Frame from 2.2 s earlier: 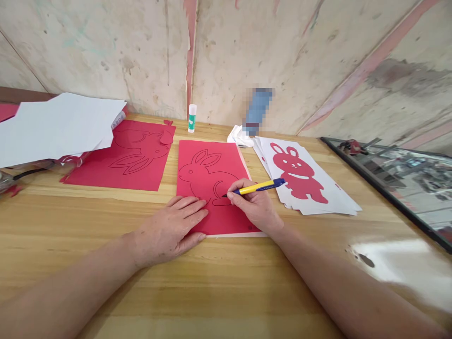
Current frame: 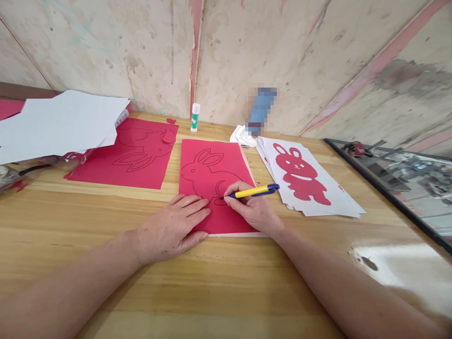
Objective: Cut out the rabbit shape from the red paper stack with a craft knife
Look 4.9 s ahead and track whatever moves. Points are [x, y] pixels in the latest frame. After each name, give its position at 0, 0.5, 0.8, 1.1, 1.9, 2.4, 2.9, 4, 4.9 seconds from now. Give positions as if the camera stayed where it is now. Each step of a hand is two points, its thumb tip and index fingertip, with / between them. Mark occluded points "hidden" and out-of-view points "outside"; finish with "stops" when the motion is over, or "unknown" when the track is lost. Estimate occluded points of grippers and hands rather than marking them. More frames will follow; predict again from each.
yellow and blue pen-style craft knife: [250, 192] [250, 192] [249, 194] [248, 195] [248, 196] [247, 196] [247, 196] [259, 185] [254, 189]
right hand: [226, 198]/[226, 198] [225, 197]/[225, 198] [224, 198]/[224, 198] [223, 198]/[223, 199] [223, 200]/[222, 200] [222, 201]/[221, 201] [222, 202]/[222, 202] [232, 193]/[234, 192] [229, 196]/[230, 197]

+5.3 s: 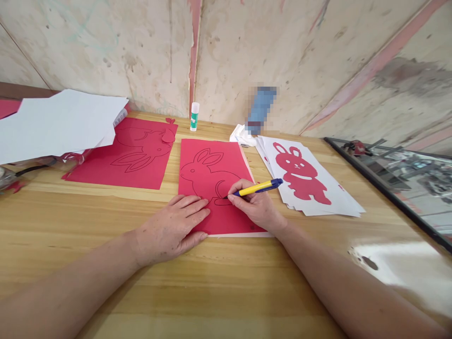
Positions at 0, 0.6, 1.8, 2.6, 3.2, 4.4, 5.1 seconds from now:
yellow and blue pen-style craft knife: [254, 188] [254, 188] [255, 187] [255, 188] [256, 187] [257, 183] [290, 161]
right hand: [229, 195]/[231, 197] [229, 195]/[231, 196] [230, 195]/[231, 196] [230, 195]/[231, 197] [230, 194]/[232, 196] [234, 189]/[235, 191] [257, 167]/[258, 170]

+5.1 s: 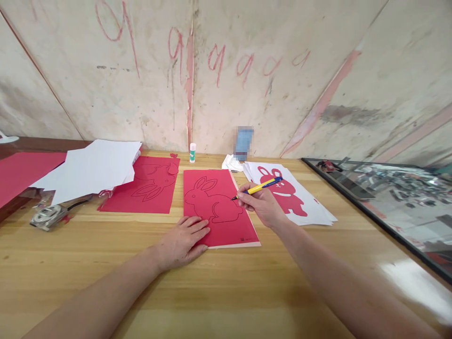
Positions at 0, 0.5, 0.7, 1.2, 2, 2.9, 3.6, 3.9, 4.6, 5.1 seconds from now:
yellow and blue pen-style craft knife: [257, 188] [237, 197] [237, 201] stops
right hand: [236, 194]/[239, 195] [221, 206]/[223, 205] [221, 208]/[223, 209] [223, 210]/[224, 211] stops

